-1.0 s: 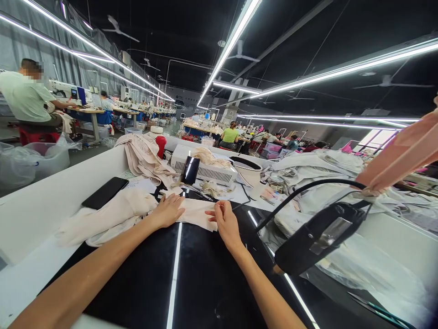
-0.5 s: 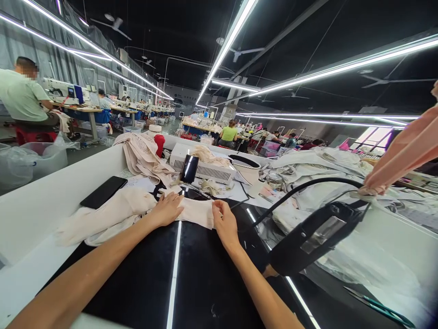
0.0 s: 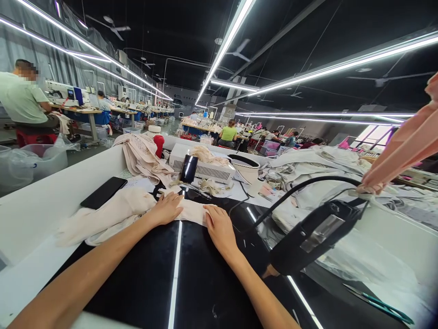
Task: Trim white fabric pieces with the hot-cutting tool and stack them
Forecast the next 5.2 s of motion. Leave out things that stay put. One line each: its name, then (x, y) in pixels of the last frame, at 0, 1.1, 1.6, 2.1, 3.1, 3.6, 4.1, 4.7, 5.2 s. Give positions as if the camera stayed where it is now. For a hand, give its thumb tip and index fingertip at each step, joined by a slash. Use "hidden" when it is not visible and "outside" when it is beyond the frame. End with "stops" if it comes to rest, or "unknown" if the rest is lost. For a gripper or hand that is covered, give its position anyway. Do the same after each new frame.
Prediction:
white fabric piece: (108, 212) (108, 212) (108, 212) (114, 213) outside outside outside (155, 266) (158, 259)
left hand: (181, 208)/(182, 197) (122, 190)/(117, 192) (130, 198)/(127, 191) (129, 192)/(123, 194) (189, 261)/(172, 316) (188, 259)/(164, 267) (172, 304)/(153, 306) (172, 273)/(183, 270) (170, 289)/(189, 272)
right hand: (199, 215)/(201, 207) (181, 275)/(171, 277) unknown

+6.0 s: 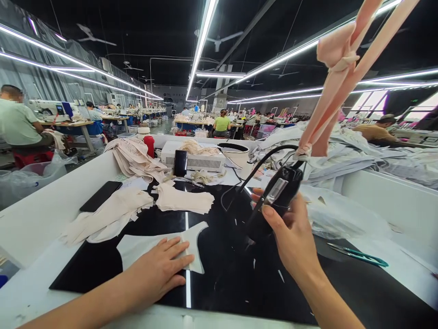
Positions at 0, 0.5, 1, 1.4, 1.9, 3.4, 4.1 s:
black hot-cutting tool: (275, 201) (261, 215) (252, 222) (245, 218) (244, 218) stops
left hand: (180, 280)/(194, 260) (190, 280)/(191, 277) (198, 269)/(193, 280) (198, 269)/(195, 280) (195, 262)/(196, 270) (186, 270)/(198, 276) (187, 268)/(199, 274)
right hand: (259, 201)/(271, 185) (235, 212)/(247, 211) (231, 230)/(238, 210) (223, 227)/(233, 208) (222, 228)/(234, 209) (221, 225)/(234, 209) (219, 222)/(230, 216)

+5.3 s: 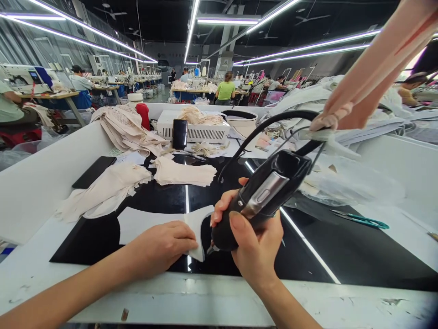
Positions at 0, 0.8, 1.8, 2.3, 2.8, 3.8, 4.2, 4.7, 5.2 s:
black hot-cutting tool: (262, 196) (278, 182) (278, 179) (276, 180) (277, 186) (262, 178) (275, 178) (277, 181) (276, 185)
white fabric piece: (164, 222) (151, 235) (148, 234) (148, 233) (149, 234) stops
left hand: (184, 243)/(197, 252) (215, 242)/(216, 241) (207, 241)/(214, 236) (207, 241)/(213, 235) (202, 234)/(212, 232) (192, 239)/(203, 244) stops
right hand: (227, 203)/(240, 196) (240, 187)/(256, 187) (241, 184)/(256, 185) (241, 185)/(256, 186) (240, 190)/(256, 190) (233, 181)/(243, 175) (239, 179)/(251, 175) (243, 183)/(255, 175) (240, 187)/(255, 175)

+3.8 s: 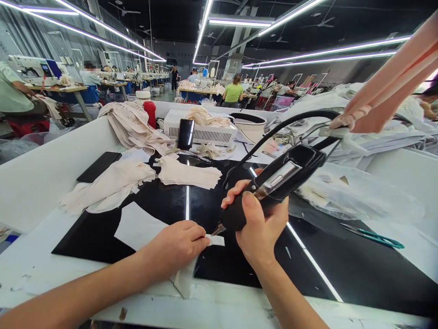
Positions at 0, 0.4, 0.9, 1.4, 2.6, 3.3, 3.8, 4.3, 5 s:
black hot-cutting tool: (274, 186) (288, 186) (289, 190) (288, 193) (292, 209) (296, 212) (273, 196) (258, 189) (252, 186)
left hand: (193, 241)/(203, 247) (195, 239)/(204, 247) (192, 240)/(203, 248) (194, 240)/(203, 248) (174, 240)/(185, 250) (200, 287)/(202, 246) (206, 299)/(205, 253) (203, 301)/(204, 255) (197, 299)/(203, 257)
right hand: (242, 186)/(251, 181) (248, 184)/(261, 181) (252, 189)/(265, 182) (248, 193)/(265, 181) (244, 207)/(264, 198) (246, 212)/(267, 195) (233, 198)/(246, 193) (219, 194)/(233, 191) (214, 191)/(231, 186)

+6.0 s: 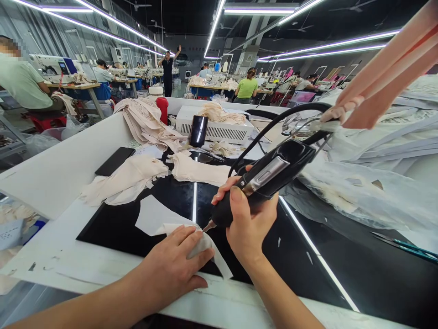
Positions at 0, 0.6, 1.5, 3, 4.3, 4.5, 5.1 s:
black hot-cutting tool: (264, 181) (316, 197) (342, 226) (327, 208) (297, 196) (296, 195) (287, 194)
white fabric piece: (172, 225) (180, 232) (183, 241) (191, 244) (196, 261) (197, 260) (186, 273)
left hand: (211, 286)/(212, 250) (186, 243)/(194, 242) (221, 274)/(220, 275) (209, 267)/(220, 267) (202, 271)/(209, 257) (203, 271)/(209, 256) (196, 239)/(207, 240)
right hand: (225, 184)/(242, 183) (265, 199)/(279, 189) (287, 231)/(299, 206) (272, 208)/(286, 190) (251, 199)/(265, 185) (248, 195)/(264, 183) (245, 195)/(259, 190)

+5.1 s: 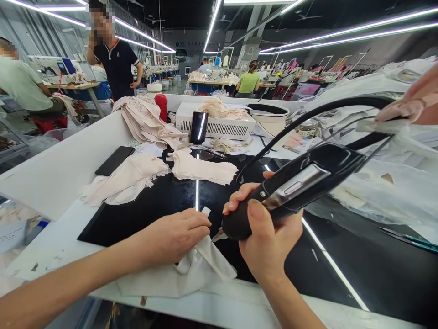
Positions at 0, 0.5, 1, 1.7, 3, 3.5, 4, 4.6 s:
black hot-cutting tool: (291, 190) (284, 191) (279, 190) (271, 181) hidden (370, 172) stops
white fabric piece: (188, 271) (183, 270) (183, 267) (185, 267) (202, 241) (210, 245) (203, 169) (200, 169)
left hand: (198, 237)/(209, 238) (185, 227)/(202, 234) (180, 228)/(203, 236) (181, 229)/(206, 236) (202, 221)/(202, 219) (225, 218)/(223, 221) (182, 153)/(180, 158) (179, 147)/(187, 151)
right hand: (246, 193)/(261, 187) (244, 193)/(259, 187) (243, 192)/(253, 190) (232, 183)/(251, 180) unknown

